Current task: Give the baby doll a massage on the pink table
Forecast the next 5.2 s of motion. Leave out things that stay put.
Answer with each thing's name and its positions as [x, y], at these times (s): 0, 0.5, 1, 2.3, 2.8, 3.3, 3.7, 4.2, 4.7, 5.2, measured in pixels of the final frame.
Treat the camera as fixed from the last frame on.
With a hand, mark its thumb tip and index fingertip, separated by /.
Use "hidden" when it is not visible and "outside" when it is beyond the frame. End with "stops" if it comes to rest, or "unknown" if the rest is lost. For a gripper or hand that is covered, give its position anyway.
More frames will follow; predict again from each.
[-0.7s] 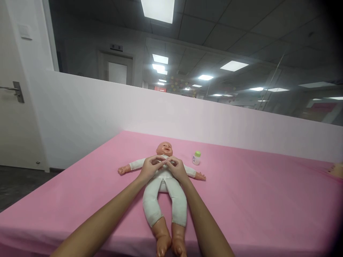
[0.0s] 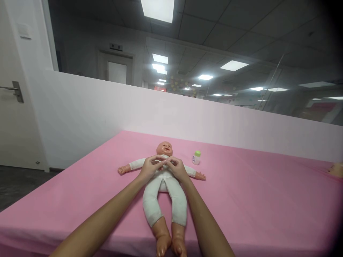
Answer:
left hand: [167, 161]/[166, 160] [167, 161]/[165, 161] [167, 161]/[166, 161] [163, 171]/[163, 165] [163, 169]/[162, 166] [161, 172]/[163, 165] stops
right hand: [166, 161]/[165, 164] [166, 161]/[165, 165] [166, 160]/[165, 164] [165, 172]/[165, 162] stops

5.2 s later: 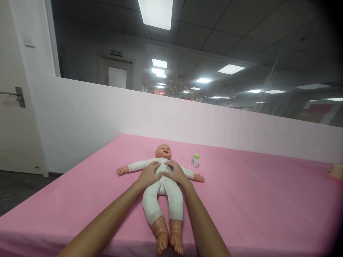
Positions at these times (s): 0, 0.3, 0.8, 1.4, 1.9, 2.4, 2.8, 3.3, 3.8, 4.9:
left hand: [161, 173]/[162, 165] [161, 172]/[162, 164] [161, 172]/[162, 164] [163, 171]/[161, 167] [161, 173]/[161, 169] [161, 171]/[160, 167] [162, 173]/[161, 167] [162, 171]/[161, 165] [162, 170]/[159, 168] [149, 163]/[147, 162]
right hand: [163, 173]/[164, 164] [163, 173]/[165, 163] [163, 172]/[165, 164] [165, 170]/[167, 167] [165, 173]/[165, 166] [165, 172]/[165, 167] [164, 172]/[165, 165] [164, 172]/[165, 162] [165, 171]/[164, 167] [178, 167]/[177, 162]

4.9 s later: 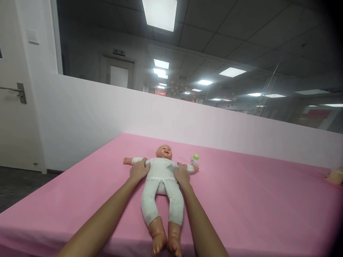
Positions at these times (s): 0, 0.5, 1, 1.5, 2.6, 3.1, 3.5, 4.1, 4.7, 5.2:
left hand: [149, 163]/[147, 162] [150, 161]/[147, 156] [144, 154]/[140, 154] [145, 154]/[139, 153] [149, 165]/[155, 157] [147, 158]/[148, 156] [147, 158]/[146, 156] [147, 159]/[147, 158] [146, 157]/[144, 156] [149, 159]/[150, 159]
right hand: [178, 168]/[177, 163] [181, 163]/[178, 160] [182, 161]/[192, 155] [179, 160]/[181, 155] [179, 162]/[181, 161] [178, 163]/[178, 161] [178, 164]/[178, 163] [178, 163]/[178, 164] [179, 163]/[179, 162] [176, 164]/[176, 164]

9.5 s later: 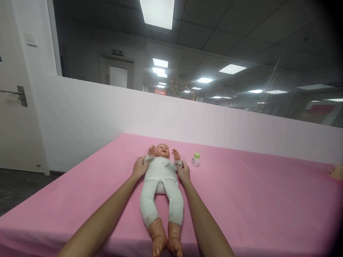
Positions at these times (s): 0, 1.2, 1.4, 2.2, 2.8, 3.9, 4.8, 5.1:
left hand: [148, 160]/[150, 160] [146, 157]/[146, 161] [148, 161]/[150, 156] [143, 155]/[142, 155] [145, 156]/[145, 156] [153, 159]/[153, 158] [150, 158]/[152, 159] [150, 157]/[151, 161]
right hand: [177, 164]/[177, 163] [181, 162]/[181, 162] [177, 165]/[176, 163] [180, 162]/[182, 160] [180, 161]/[182, 159] unknown

